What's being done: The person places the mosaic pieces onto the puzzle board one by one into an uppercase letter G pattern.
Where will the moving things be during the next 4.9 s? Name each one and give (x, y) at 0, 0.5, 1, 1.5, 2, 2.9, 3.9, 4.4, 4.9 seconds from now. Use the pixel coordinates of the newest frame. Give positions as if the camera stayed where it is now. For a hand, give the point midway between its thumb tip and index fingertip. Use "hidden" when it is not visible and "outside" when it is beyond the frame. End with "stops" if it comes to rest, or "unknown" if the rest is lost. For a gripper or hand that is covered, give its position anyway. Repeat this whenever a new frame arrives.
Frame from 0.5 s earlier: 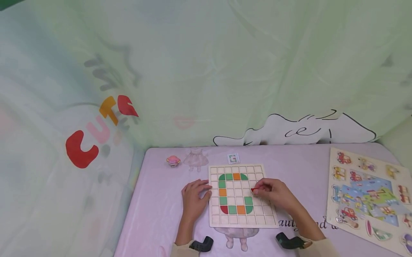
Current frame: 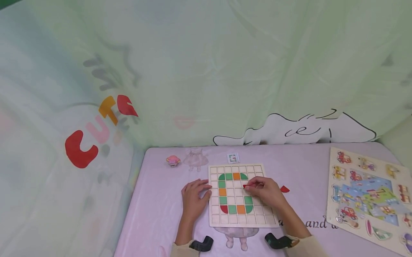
red quarter-circle mosaic piece: (285, 189) (285, 189) (285, 189) (285, 189) (285, 189) (284, 189) (284, 185) (266, 189) (249, 188)
right hand: (255, 187) (255, 188) (256, 191) (257, 192) (259, 190) (292, 188) (292, 185) (275, 186) (257, 184)

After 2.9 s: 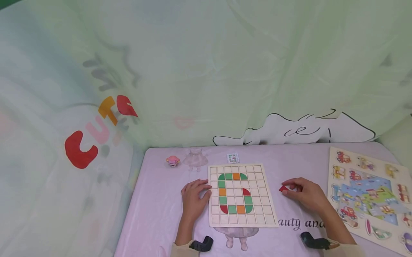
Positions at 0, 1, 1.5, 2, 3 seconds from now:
red quarter-circle mosaic piece: (283, 189) (283, 185) (266, 189) (249, 188) (238, 192)
right hand: (291, 188) (291, 184) (275, 186) (257, 184) (248, 190)

